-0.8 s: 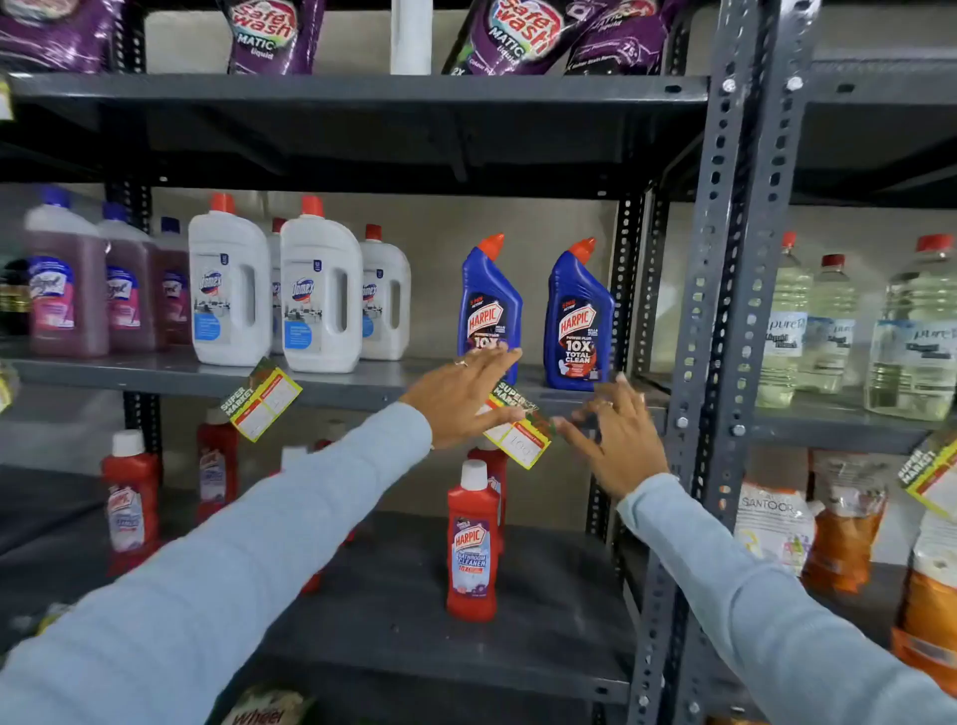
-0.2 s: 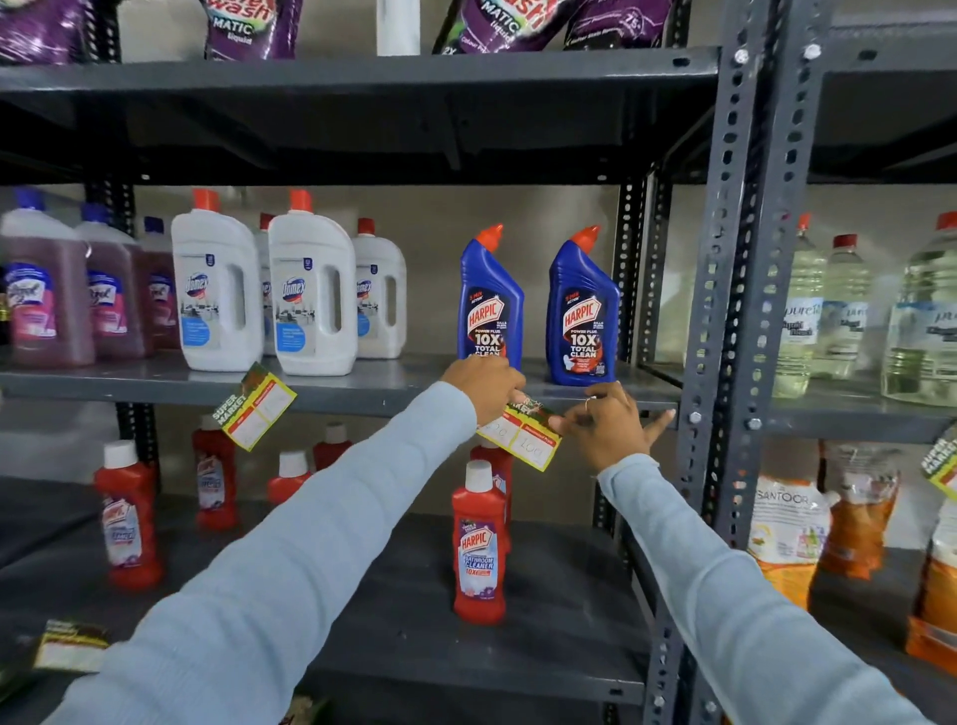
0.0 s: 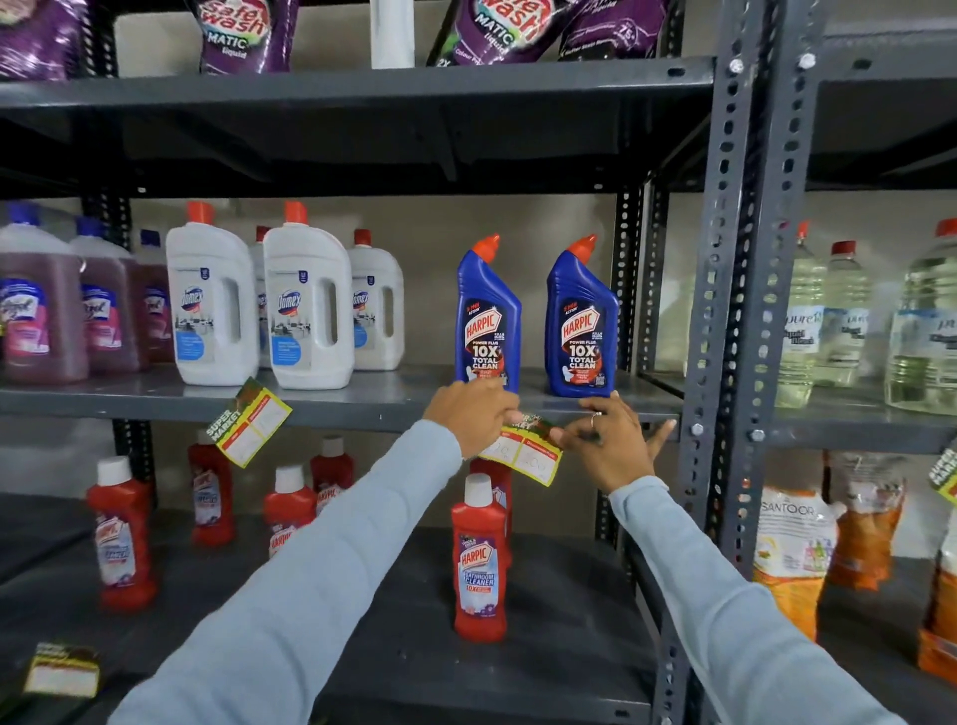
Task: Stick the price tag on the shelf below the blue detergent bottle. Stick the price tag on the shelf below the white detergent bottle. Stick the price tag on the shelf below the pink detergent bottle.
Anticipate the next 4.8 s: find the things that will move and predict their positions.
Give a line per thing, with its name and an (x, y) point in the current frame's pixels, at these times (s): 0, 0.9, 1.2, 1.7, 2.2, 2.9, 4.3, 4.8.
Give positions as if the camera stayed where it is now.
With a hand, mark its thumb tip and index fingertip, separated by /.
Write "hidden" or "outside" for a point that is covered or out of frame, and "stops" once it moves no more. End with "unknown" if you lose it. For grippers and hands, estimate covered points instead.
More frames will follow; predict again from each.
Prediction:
left hand: (511, 409)/(501, 412) (510, 416)/(501, 417) (514, 416)/(493, 422) (489, 410)/(491, 405) (200, 393)/(193, 385) (204, 415)/(205, 422) (188, 404)/(139, 410) outside
right hand: (556, 427)/(557, 434) (561, 411)/(574, 420) (560, 409)/(589, 427) (578, 418)/(607, 427) (257, 385)/(277, 367) (251, 404)/(263, 407) (254, 409)/(263, 400) (50, 400)/(63, 395)

